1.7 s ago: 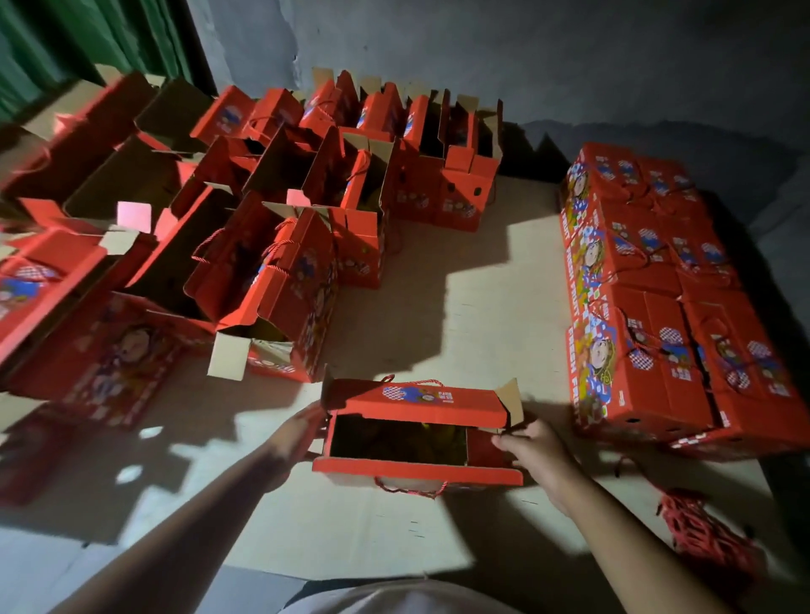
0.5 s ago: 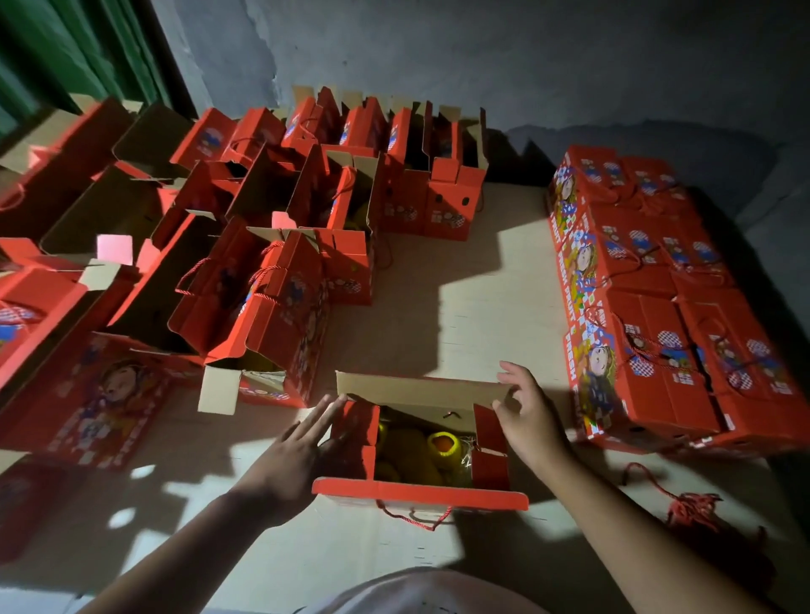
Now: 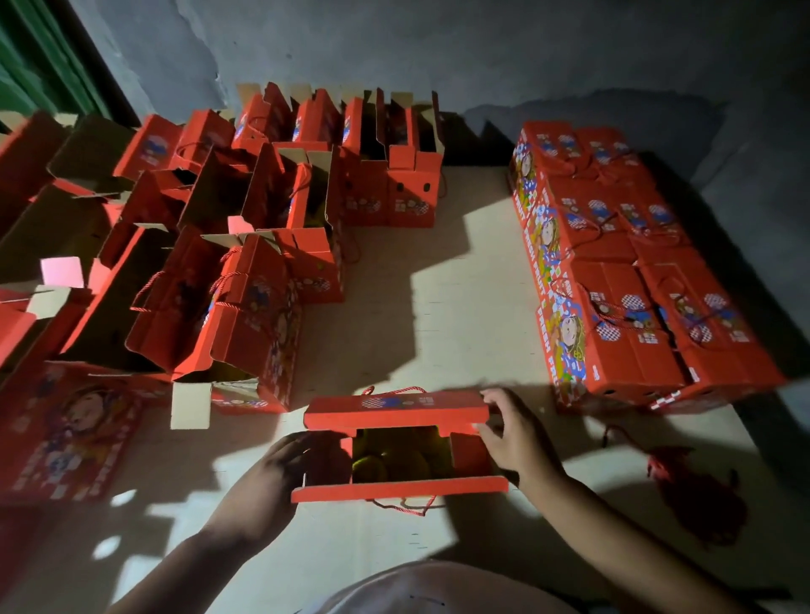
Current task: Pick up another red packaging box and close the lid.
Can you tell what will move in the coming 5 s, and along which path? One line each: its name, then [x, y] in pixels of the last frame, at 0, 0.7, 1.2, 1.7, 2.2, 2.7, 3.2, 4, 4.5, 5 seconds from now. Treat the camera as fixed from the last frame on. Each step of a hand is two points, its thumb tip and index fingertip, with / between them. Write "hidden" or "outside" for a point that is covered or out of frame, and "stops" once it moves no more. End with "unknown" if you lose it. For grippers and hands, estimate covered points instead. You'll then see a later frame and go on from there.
left hand: [309, 470]/[341, 441] [335, 486]/[342, 442] [317, 456]/[336, 408] [341, 497]/[352, 421] [341, 498]/[343, 433] [321, 460]/[304, 420] [319, 466]/[334, 418] [354, 434]/[354, 389] [347, 427]/[316, 381] [335, 435]/[329, 402]
right hand: [478, 427]/[485, 403] [479, 446]/[472, 433] [476, 414]/[467, 403] [449, 496]/[458, 427] [452, 487]/[462, 429] [469, 454]/[494, 409] [468, 449]/[472, 409] [446, 437]/[448, 392] [433, 504]/[449, 399] [377, 487]/[407, 417]

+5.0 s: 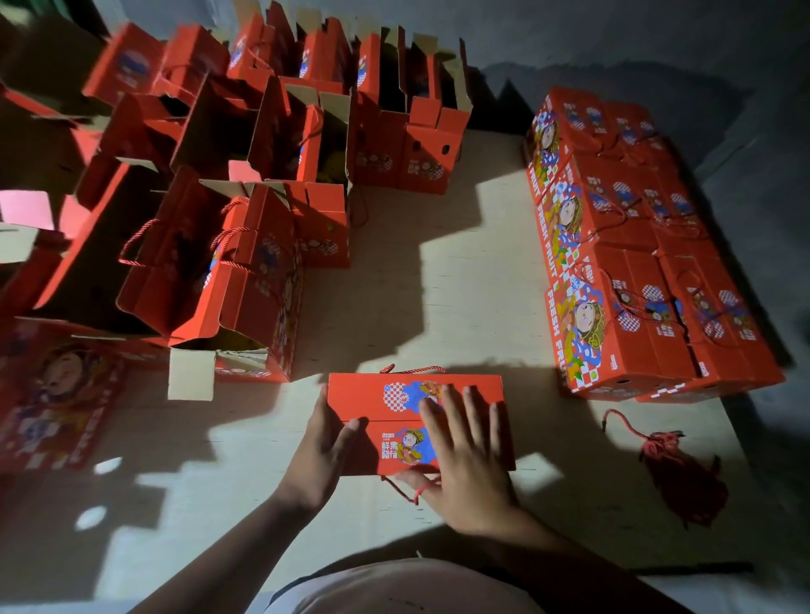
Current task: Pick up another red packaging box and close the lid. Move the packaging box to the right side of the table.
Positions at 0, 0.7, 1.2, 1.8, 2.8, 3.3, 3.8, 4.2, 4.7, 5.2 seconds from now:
red fruit gift box with rope handles: [418, 424] [408, 424] [437, 403] [486, 369] [707, 491] outside outside [756, 456] [638, 426] [638, 426]
left hand: [358, 415]/[352, 381] [358, 411]/[347, 378] [368, 398]/[350, 362] [414, 400]/[391, 353] [648, 497]/[567, 421] unknown
right hand: [400, 470]/[430, 399] [422, 384]/[399, 348] [442, 341]/[409, 315] [496, 323]/[471, 304] [701, 449]/[689, 433] [761, 444]/[756, 430] [774, 427]/[757, 415] [656, 425]/[677, 412] [455, 383]/[471, 359] [386, 393]/[402, 366]

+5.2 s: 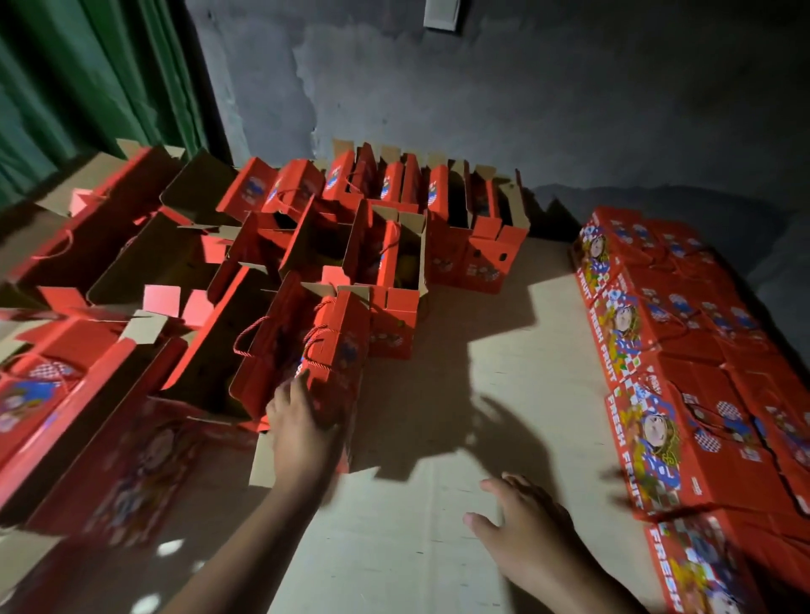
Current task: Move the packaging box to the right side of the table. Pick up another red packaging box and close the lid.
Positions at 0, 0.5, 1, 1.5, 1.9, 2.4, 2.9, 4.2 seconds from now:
red fruit gift box with rope handles: [323, 373] [319, 380] [358, 423] [414, 489] [415, 502] [410, 509] [417, 502] [424, 510]
left hand: [338, 413]/[310, 376] [339, 412]/[348, 429] [392, 465]/[395, 438] [378, 561]/[382, 532] [336, 571]/[346, 564] [326, 570]/[332, 563] [319, 538]/[330, 495] [292, 585]/[291, 511]
right hand: [467, 504]/[479, 474] [482, 498]/[491, 466] [497, 485]/[504, 470] [534, 456]/[530, 478] [504, 541]/[518, 524] [482, 546]/[475, 540] [448, 496]/[441, 451] [502, 578]/[553, 516]

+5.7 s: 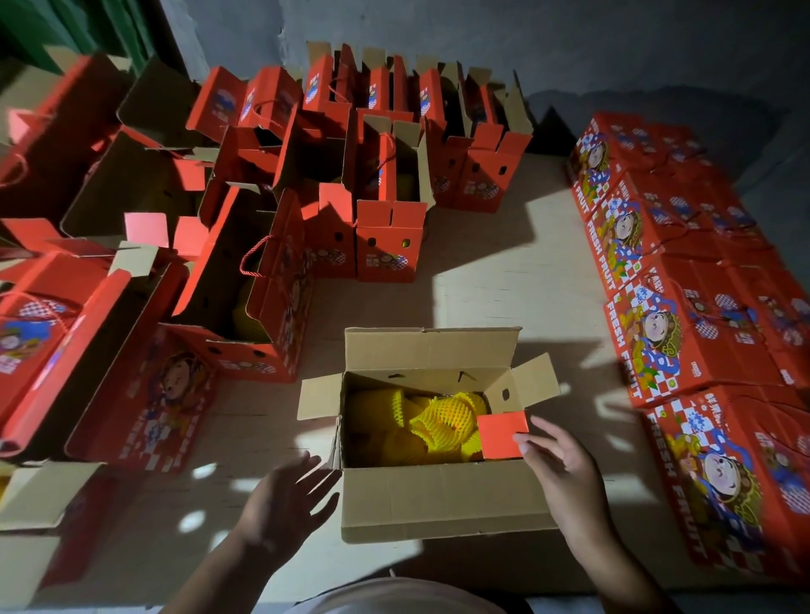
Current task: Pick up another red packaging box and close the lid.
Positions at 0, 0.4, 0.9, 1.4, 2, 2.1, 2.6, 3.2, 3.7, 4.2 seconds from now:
left hand: [313, 460]/[326, 462] [318, 464]/[322, 454] [334, 451]/[328, 434] [353, 462]/[359, 445] [353, 438]/[332, 426] [354, 439]/[333, 421] [357, 441]/[329, 399] [356, 441]/[349, 389] [354, 441]/[350, 391] [339, 484]/[350, 414]
right hand: [520, 446]/[527, 421] [523, 445]/[528, 422] [523, 444]/[529, 422] [522, 444]/[528, 423] [516, 431]/[530, 426] [512, 434]/[530, 425] [514, 432]/[540, 400] [514, 432]/[536, 399] [514, 435]/[506, 400] [549, 473]/[516, 419]

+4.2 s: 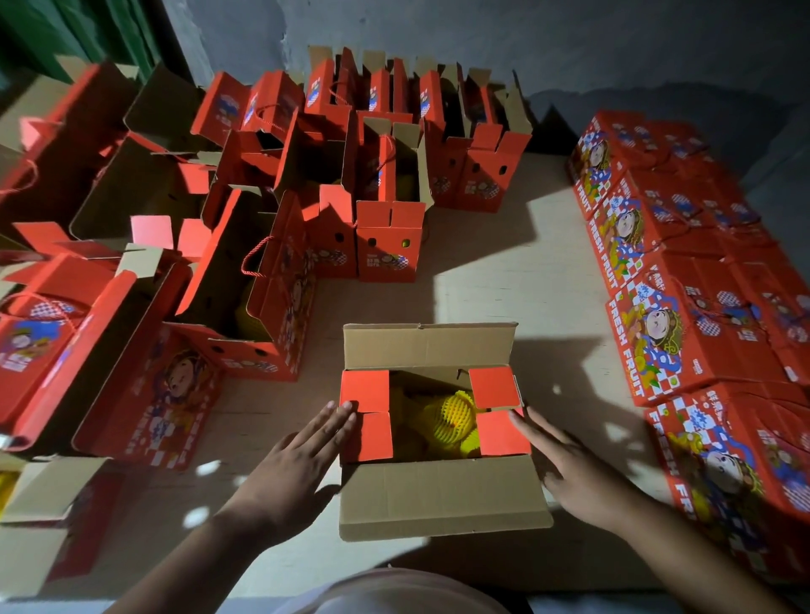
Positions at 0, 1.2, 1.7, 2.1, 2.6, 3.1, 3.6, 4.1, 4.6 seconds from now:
left hand: [339, 480]/[348, 411] [369, 470]/[369, 401] [372, 465]/[368, 401] [367, 477]/[351, 409] [351, 435]/[358, 402] [355, 427]/[347, 361] [370, 432]/[352, 371] [398, 405]/[384, 354] [397, 403]/[385, 353]
right hand: [548, 470]/[514, 416] [497, 467]/[511, 401] [496, 464]/[511, 400] [494, 468]/[522, 398] [507, 432]/[514, 389] [497, 414]/[516, 355] [487, 426]/[498, 379] [476, 399]/[478, 360] [471, 405]/[471, 359]

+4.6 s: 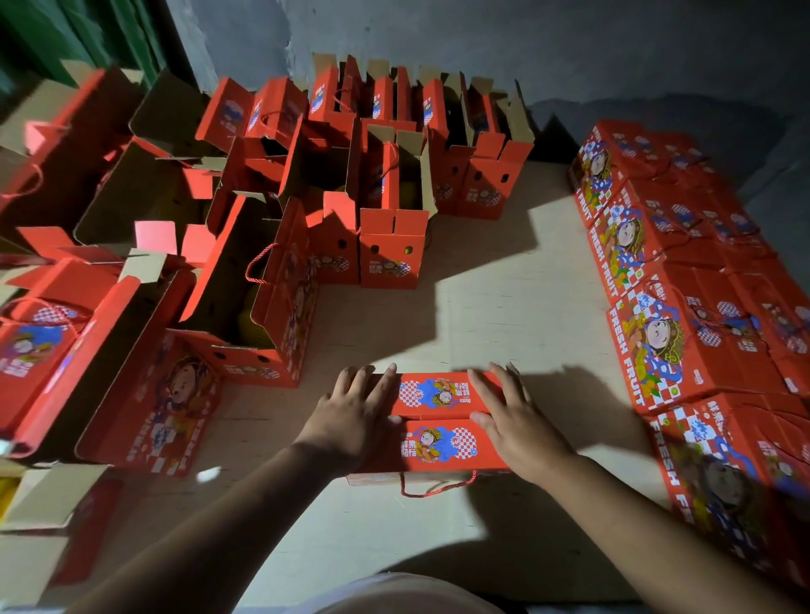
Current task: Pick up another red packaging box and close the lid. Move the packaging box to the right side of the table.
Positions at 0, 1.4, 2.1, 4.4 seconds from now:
left hand: [400, 412]/[388, 362] [385, 494]/[342, 411] [393, 474]/[348, 405] unknown
right hand: [474, 414]/[474, 368] [426, 389]/[449, 355] [444, 383]/[420, 357] unknown

